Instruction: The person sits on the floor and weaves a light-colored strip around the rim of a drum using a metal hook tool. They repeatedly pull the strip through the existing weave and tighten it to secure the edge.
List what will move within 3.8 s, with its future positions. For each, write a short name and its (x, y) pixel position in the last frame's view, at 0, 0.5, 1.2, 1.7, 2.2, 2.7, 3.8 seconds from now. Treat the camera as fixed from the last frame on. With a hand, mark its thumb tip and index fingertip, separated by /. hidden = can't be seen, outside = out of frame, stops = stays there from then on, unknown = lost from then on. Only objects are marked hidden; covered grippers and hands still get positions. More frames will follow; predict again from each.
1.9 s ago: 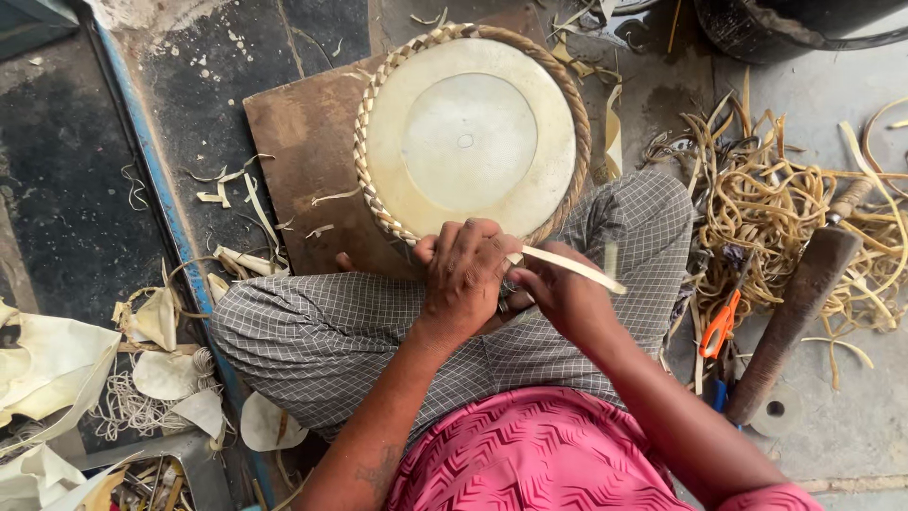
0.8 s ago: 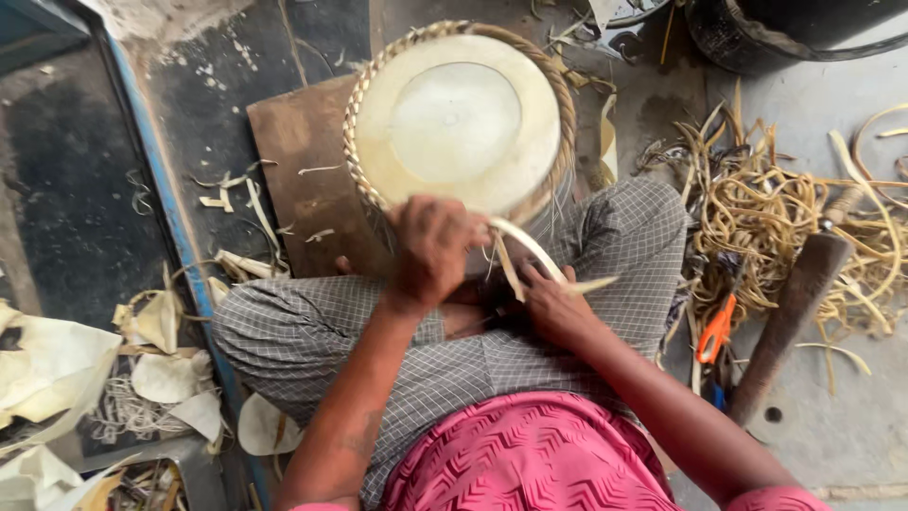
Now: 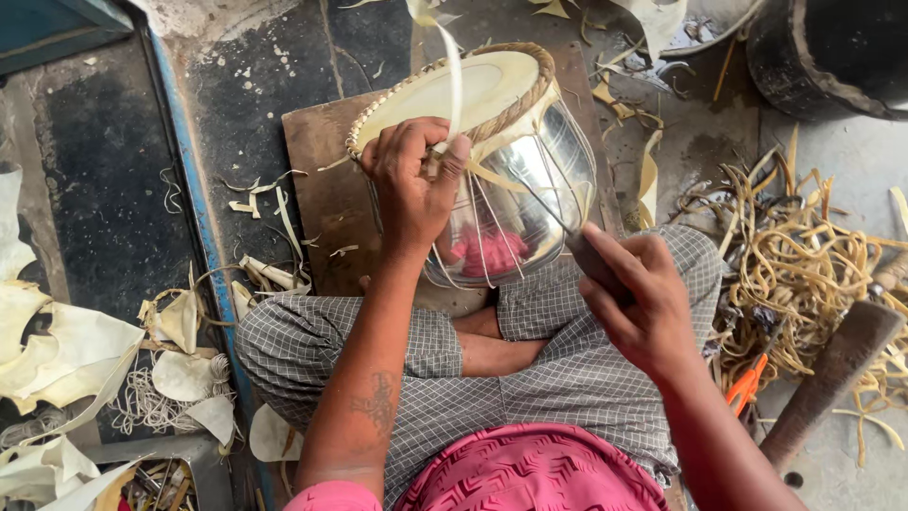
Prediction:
steel drum with cream skin and braided rim: (475, 159) (461, 154) (457, 154) (480, 158) (498, 207) (489, 216) (484, 215)
wooden-handled metal hook tool: (585, 250) (548, 222) (549, 208) (532, 229) (542, 351) stops
light-colored hide strip: (454, 71) (446, 74) (449, 68) (480, 63) (605, 225) (594, 360) (548, 296)
left hand: (472, 146)/(445, 142) (493, 158)/(440, 139) (498, 160)/(441, 137) (496, 165)/(462, 159) (536, 293)/(534, 290) (517, 290)/(514, 283) (525, 302)/(517, 288)
right hand: (584, 287)/(592, 229) (551, 252)/(544, 204) (549, 238)/(542, 197) (545, 254)/(541, 215) (557, 357)/(555, 323) (614, 377)/(595, 376) (531, 306)/(539, 295)

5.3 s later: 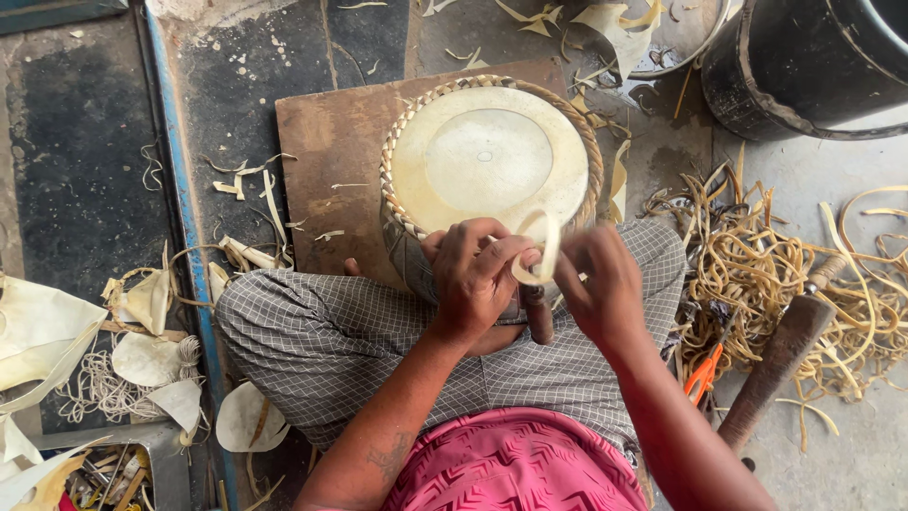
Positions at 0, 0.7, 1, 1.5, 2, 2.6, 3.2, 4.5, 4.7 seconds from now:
steel drum with cream skin and braided rim: (491, 177) (511, 164) (513, 185) (478, 180) (490, 174) (493, 176) (497, 173) (501, 187) (504, 188)
wooden-handled metal hook tool: (536, 312) (590, 330) (626, 373) (511, 362) (526, 329) (526, 329) (526, 329) (628, 188) (592, 173)
light-colored hide strip: (548, 238) (561, 233) (582, 348) (534, 240) (537, 254) (547, 294) (530, 305) hidden hidden
left hand: (535, 257)/(529, 246) (551, 190)/(548, 178) (551, 269)/(556, 260) (528, 272)/(533, 251) (541, 274)/(550, 259) (532, 274)/(542, 253) (526, 279)/(535, 257) (505, 299)/(506, 288) (502, 296)/(504, 284)
right hand: (554, 263)/(570, 256) (582, 333)/(588, 310) (600, 353)/(617, 349) (519, 375)/(506, 368) (553, 289)/(558, 288) (542, 285)/(553, 284) (554, 304)/(554, 307) (702, 149)/(660, 126) (616, 136)/(602, 135)

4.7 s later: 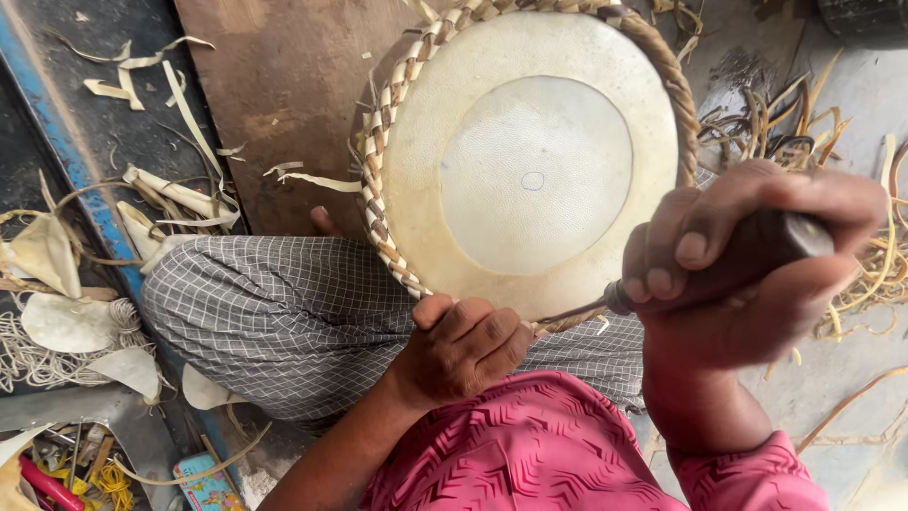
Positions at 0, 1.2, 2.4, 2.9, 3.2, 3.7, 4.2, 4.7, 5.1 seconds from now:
wooden-handled metal hook tool: (717, 267) (551, 280) (551, 280) (551, 280) (551, 280) (551, 280) (566, 299) outside (600, 409)
light-colored hide strip: hidden (508, 323) (501, 416) (510, 407) (504, 384) (494, 373) (511, 381) (574, 306) (542, 241)
left hand: (522, 345)/(527, 334) (528, 348)/(508, 331) (547, 427)/(555, 387) (551, 370)/(551, 361) (503, 331)/(500, 323) (517, 330)/(515, 321) (541, 350)/(523, 332) (557, 362)/(555, 330) (544, 342)/(557, 326)
right hand: (809, 255)/(754, 207) (527, 374)/(525, 353) (568, 400)/(563, 389) (569, 376)/(581, 365) (612, 351)/(615, 344) (586, 378)/(588, 368) (533, 338)/(621, 235) outside/(902, 265) (589, 428)/(570, 373)

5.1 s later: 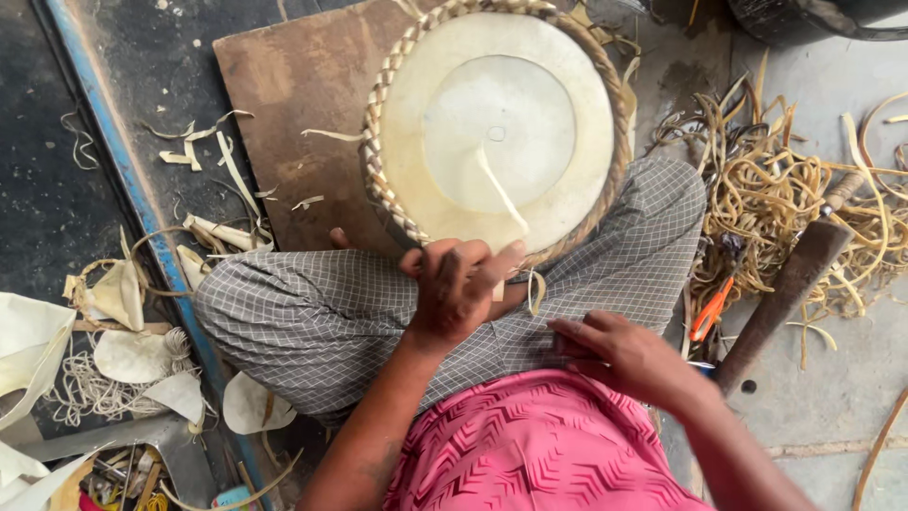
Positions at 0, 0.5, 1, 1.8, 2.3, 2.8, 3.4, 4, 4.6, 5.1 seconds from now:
steel drum with cream skin and braided rim: (495, 136) (507, 137) (499, 139) (481, 151) (484, 143) (504, 132) (472, 132) (478, 117) (501, 161) (501, 161)
wooden-handled metal hook tool: (579, 346) (599, 356) (599, 356) (599, 356) (579, 353) (643, 302) (586, 172) (487, 181) (511, 195) (511, 195)
light-colored hide strip: (502, 196) (515, 207) (579, 233) (524, 140) stops
light-colored hide strip: (536, 291) (536, 291) (536, 291) (536, 291) (536, 291) (536, 291) (536, 291) (536, 291) (536, 291) (499, 299)
left hand: (515, 281)/(518, 253) (504, 278)/(504, 265) (527, 296)/(493, 275) (480, 281)/(479, 262) (478, 279)/(477, 257) (484, 267)/(473, 246) (497, 255)/(479, 229) (483, 243)/(461, 214) (474, 286)/(466, 286) (512, 289)/(505, 292)
right hand: (572, 366)/(548, 319) (537, 270)/(547, 242) (511, 273)/(520, 257) (728, 471)/(724, 405) (577, 377)/(571, 328) (625, 315)/(626, 249) (588, 166)/(606, 122) (466, 184)/(480, 133) (507, 268)/(549, 193) (570, 400)/(573, 350)

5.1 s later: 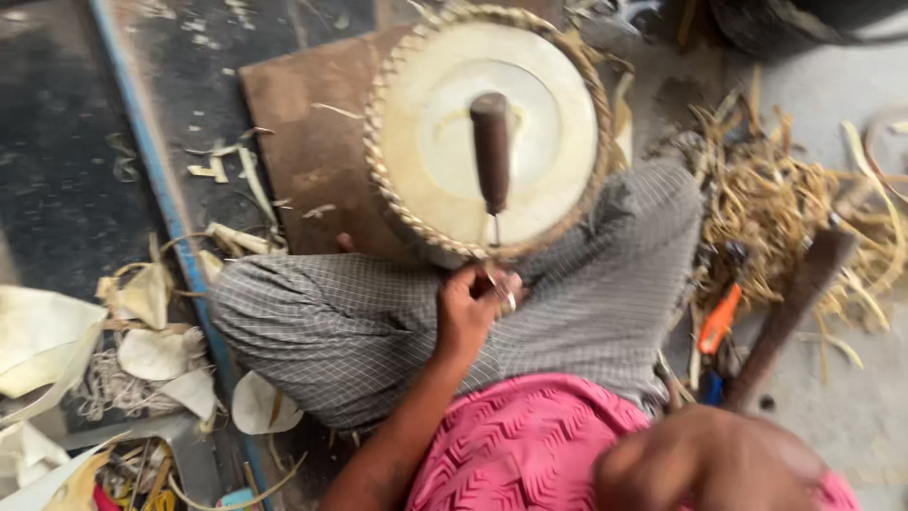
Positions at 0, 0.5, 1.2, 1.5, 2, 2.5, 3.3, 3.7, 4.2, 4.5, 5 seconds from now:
light-colored hide strip: (501, 287) (498, 309) (485, 321) (485, 319) (478, 327) (478, 287) (505, 316) (477, 316) (480, 334) stops
left hand: (513, 278)/(507, 282) (476, 301)/(477, 307) (447, 278)/(469, 297) (472, 281)/(487, 296) (475, 287)/(482, 300) (489, 298)/(487, 307) (496, 310)/(485, 303) (460, 303)/(481, 292) (501, 308)/(512, 284) (486, 273)/(490, 268) (491, 266)/(487, 265)
right hand: (564, 372)/(566, 325) (541, 318)/(538, 332) (488, 347)/(489, 336) (505, 328)/(495, 343) (511, 343)/(498, 335) (520, 325)/(512, 309) (512, 305)/(506, 313) (533, 296)/(529, 290) (519, 304)/(511, 293) (542, 267)/(544, 259) (538, 276)/(538, 265)

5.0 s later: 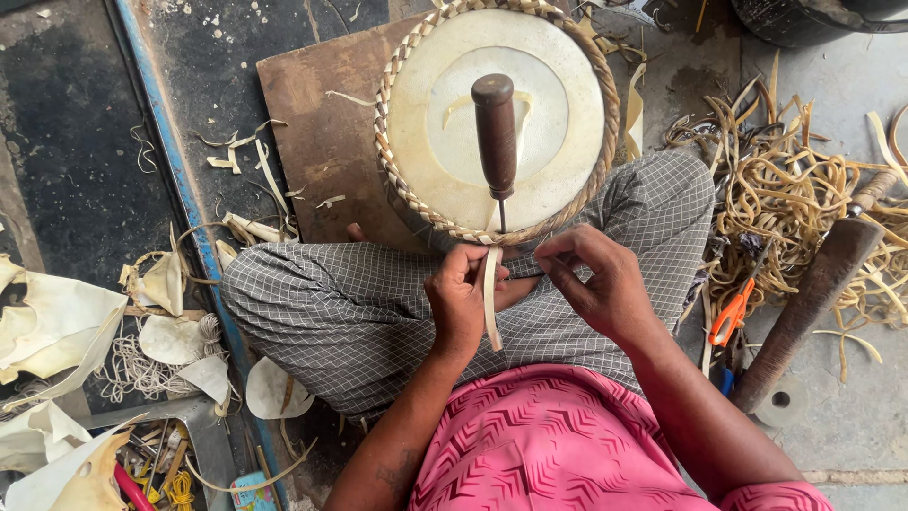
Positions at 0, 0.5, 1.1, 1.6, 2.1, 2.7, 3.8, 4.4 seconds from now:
steel drum with cream skin and braided rim: (497, 122) (497, 122) (497, 122) (497, 122) (492, 108) (484, 108) (487, 114) (482, 115)
wooden-handled metal hook tool: (497, 142) (497, 142) (497, 142) (522, 152) (501, 104) (555, 294) (560, 326) (538, 343)
light-colored hide strip: (491, 319) (489, 320) (490, 313) (494, 285) (497, 271) (500, 249) (577, 220) (548, 118)
left hand: (497, 256)/(493, 255) (505, 260)/(498, 257) (498, 263)/(498, 258) (511, 262)/(474, 257) (523, 258)/(526, 223) (517, 260)/(517, 231) (508, 240)/(493, 230) (508, 248)/(504, 230)
right hand: (543, 265)/(543, 255) (546, 264)/(546, 252) (501, 168)/(529, 108) (515, 126)/(507, 79) (508, 83)/(494, 34) (563, 307)/(540, 298) (508, 217)/(516, 213) (543, 351)/(538, 333)

